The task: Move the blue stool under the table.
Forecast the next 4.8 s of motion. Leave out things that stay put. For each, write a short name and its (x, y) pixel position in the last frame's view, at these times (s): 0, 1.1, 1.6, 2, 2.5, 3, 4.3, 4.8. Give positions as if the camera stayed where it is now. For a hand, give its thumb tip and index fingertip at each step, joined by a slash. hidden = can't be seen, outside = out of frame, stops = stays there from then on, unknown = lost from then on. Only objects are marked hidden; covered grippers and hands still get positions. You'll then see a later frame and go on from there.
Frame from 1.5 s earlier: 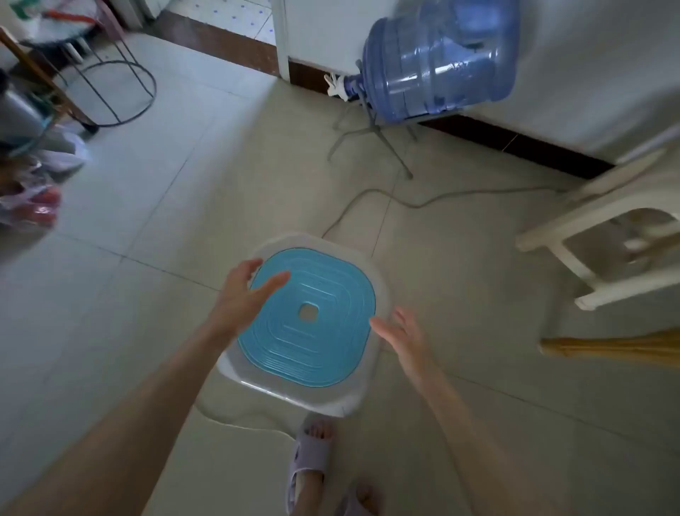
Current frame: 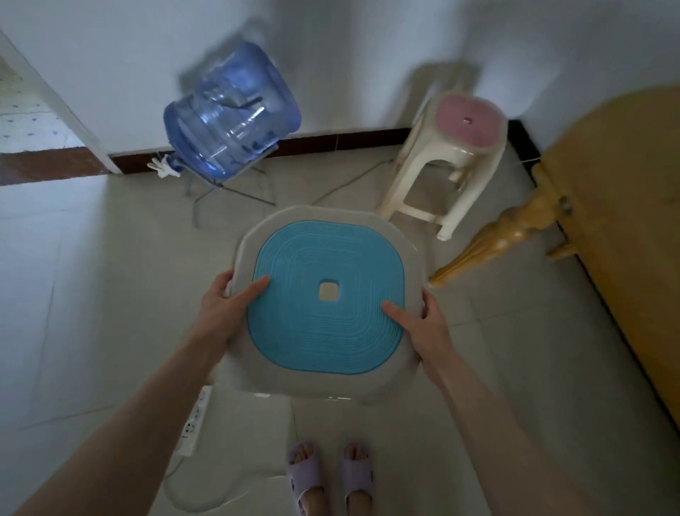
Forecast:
gray stool with blue seat: (328, 296) (485, 298) (496, 323) (499, 333) (506, 331) (510, 330) (548, 322) (548, 327)
left hand: (266, 275)/(249, 265) (458, 253)/(438, 240) (483, 277)/(468, 263) (490, 291)/(478, 277) (494, 292)/(488, 280) (470, 310)/(459, 293) (508, 307)/(499, 279) (507, 311)/(498, 282)
right hand: (383, 303)/(406, 281) (509, 341)/(532, 338) (508, 364)/(532, 373) (506, 368)/(528, 378) (514, 366)/(537, 372) (488, 368)/(511, 381) (529, 354)/(545, 370) (528, 361)/(545, 375)

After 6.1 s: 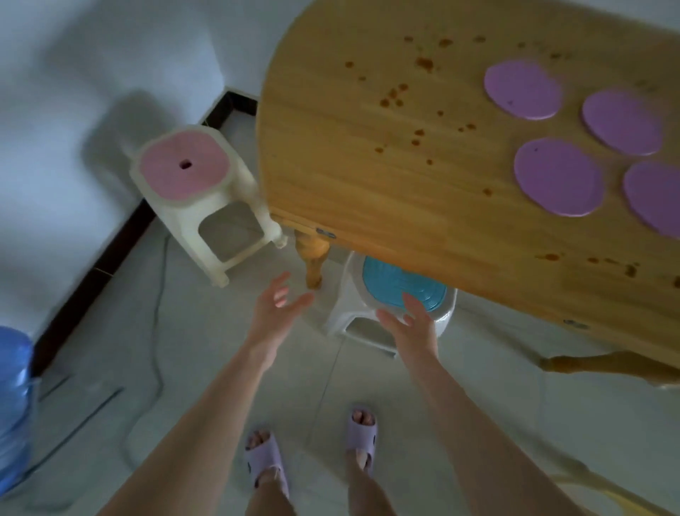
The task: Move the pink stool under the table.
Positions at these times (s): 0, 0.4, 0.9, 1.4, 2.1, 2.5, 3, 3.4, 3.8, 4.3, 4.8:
cream stool with pink seat: (186, 169) (186, 169) (186, 169) (186, 169) (186, 169) (192, 176) (197, 172) (214, 136) (239, 114) (276, 116) (302, 132)
left hand: (314, 290)/(289, 269) (149, 215)/(133, 191) (25, 80)/(16, 65) (62, 31)/(63, 33) (144, 103)/(146, 103) (159, 129)/(158, 129) (165, 132)/(166, 130) (181, 92)/(185, 91) (213, 69)/(216, 68) (263, 75)/(268, 76) (299, 95)/(304, 96)
right hand: (377, 306)/(403, 288) (221, 241)/(258, 224) (85, 122)/(134, 117) (108, 78)/(149, 86) (172, 143)/(205, 150) (187, 173)/(231, 183) (188, 172)/(229, 178) (205, 137)/(245, 145) (232, 113)/(269, 126) (266, 116)/(296, 133) (290, 134)/(314, 153)

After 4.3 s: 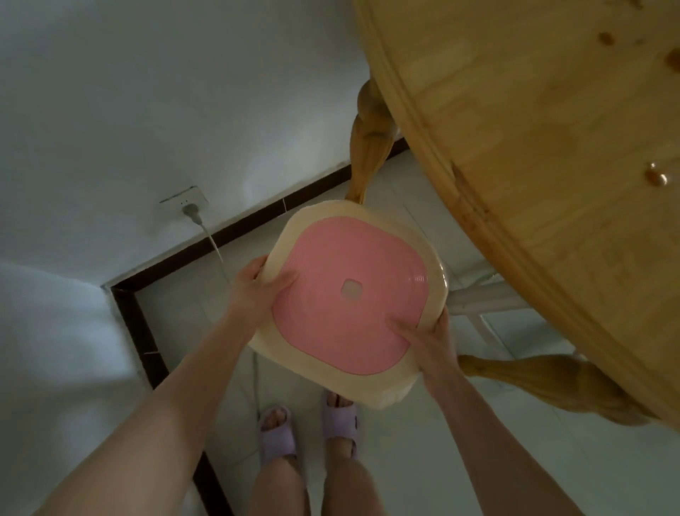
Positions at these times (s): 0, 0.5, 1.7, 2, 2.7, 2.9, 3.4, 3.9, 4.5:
cream stool with pink seat: (352, 293) (380, 268) (402, 248) (413, 237) (420, 236) (420, 236) (421, 275) stops
left hand: (296, 268)/(278, 254) (342, 234)/(330, 224) (353, 236)/(328, 215) (364, 227)/(340, 207) (373, 224)/(351, 204) (373, 225)/(349, 203) (358, 251)/(342, 227) unknown
right hand: (385, 321)/(423, 290) (403, 296)/(439, 282) (399, 302)/(427, 304) (411, 289)/(437, 294) (417, 286)/(444, 292) (415, 288)/(449, 297) (410, 332)/(440, 317) unknown

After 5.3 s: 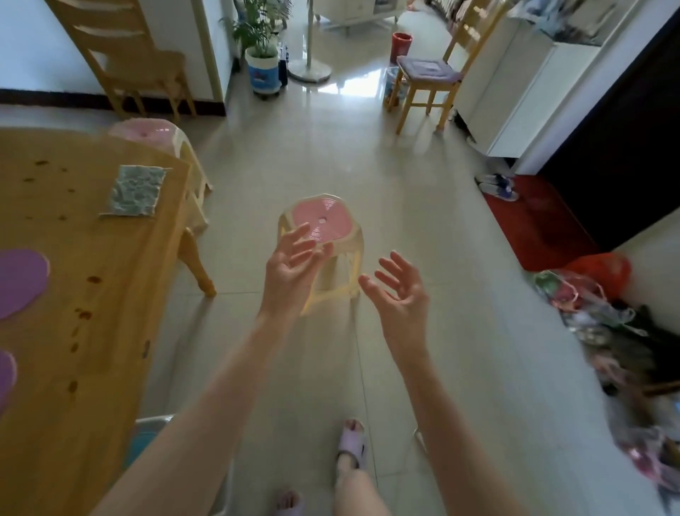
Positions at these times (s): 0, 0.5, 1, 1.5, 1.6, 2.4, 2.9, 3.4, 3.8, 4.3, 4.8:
cream stool with pink seat: (323, 222) (323, 222) (323, 222) (324, 220) (323, 224) (306, 226) (255, 270) (218, 301) (202, 307) (196, 308) (194, 305)
left hand: (331, 245)/(317, 224) (344, 154)/(325, 153) (311, 170)/(295, 174) (310, 201)/(287, 209) (307, 208)/(285, 214) (289, 221)/(272, 231) (238, 274)/(219, 295) (203, 319)/(190, 337) (192, 327)/(186, 339) (193, 329)/(185, 344) (219, 320)/(208, 345)
right hand: (360, 275)/(387, 249) (367, 185)/(377, 168) (333, 181)/(340, 175) (337, 207)/(347, 198) (338, 212)/(348, 200) (327, 213)/(327, 201) (276, 249)/(269, 237) (234, 277)/(223, 266) (216, 285)/(205, 273) (214, 286)/(203, 273) (231, 288)/(220, 276)

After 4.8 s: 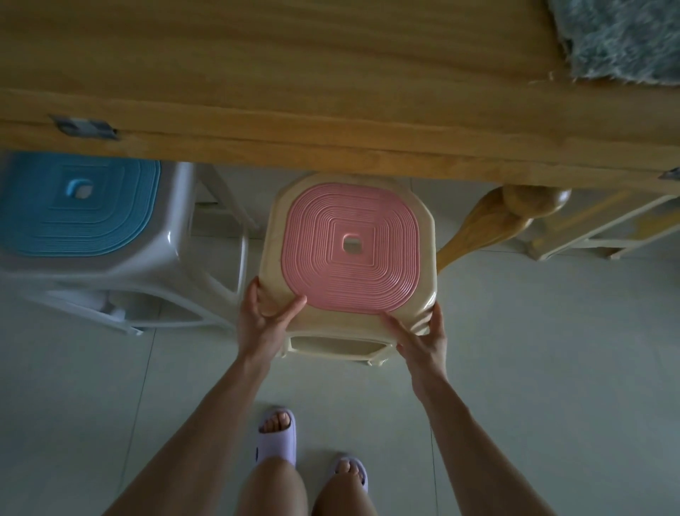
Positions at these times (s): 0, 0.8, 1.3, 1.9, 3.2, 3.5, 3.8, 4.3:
cream stool with pink seat: (352, 249) (344, 217) (344, 215) (344, 216) (322, 230) stops
left hand: (308, 298)/(276, 281) (304, 255)/(275, 240) (305, 251)/(273, 237) (298, 243)/(264, 234) (534, 220)/(354, 169) unknown
right hand: (382, 315)/(416, 290) (375, 265)/(401, 256) (376, 260)/(413, 247) (379, 260)/(419, 247) (637, 314)/(631, 251) unknown

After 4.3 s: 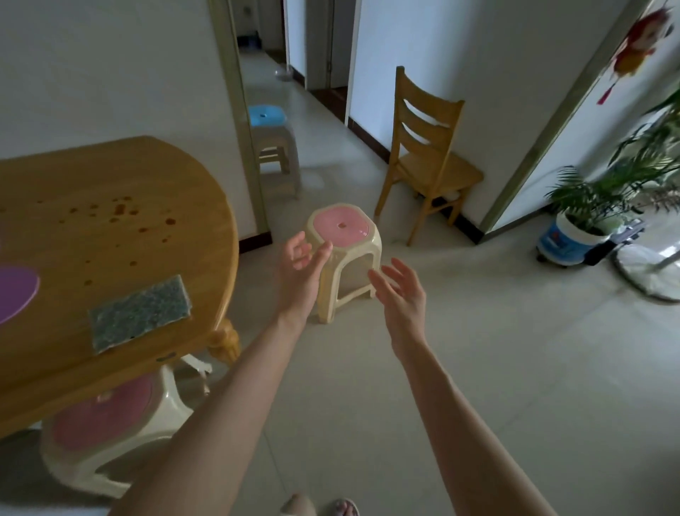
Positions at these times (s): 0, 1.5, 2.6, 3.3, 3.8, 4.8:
cream stool with pink seat: (342, 228) (342, 228) (341, 226) (290, 215) (258, 231) (240, 263)
left hand: (327, 241)/(303, 231) (344, 162)/(332, 165) (324, 227)/(314, 237) (276, 221)/(265, 236) (249, 242)/(243, 260) (237, 278)/(232, 299)
right hand: (367, 273)/(385, 257) (363, 173)/(365, 172) (358, 226)/(364, 216) (308, 208)/(307, 200) (272, 218)/(267, 210) (249, 248)/(240, 242)

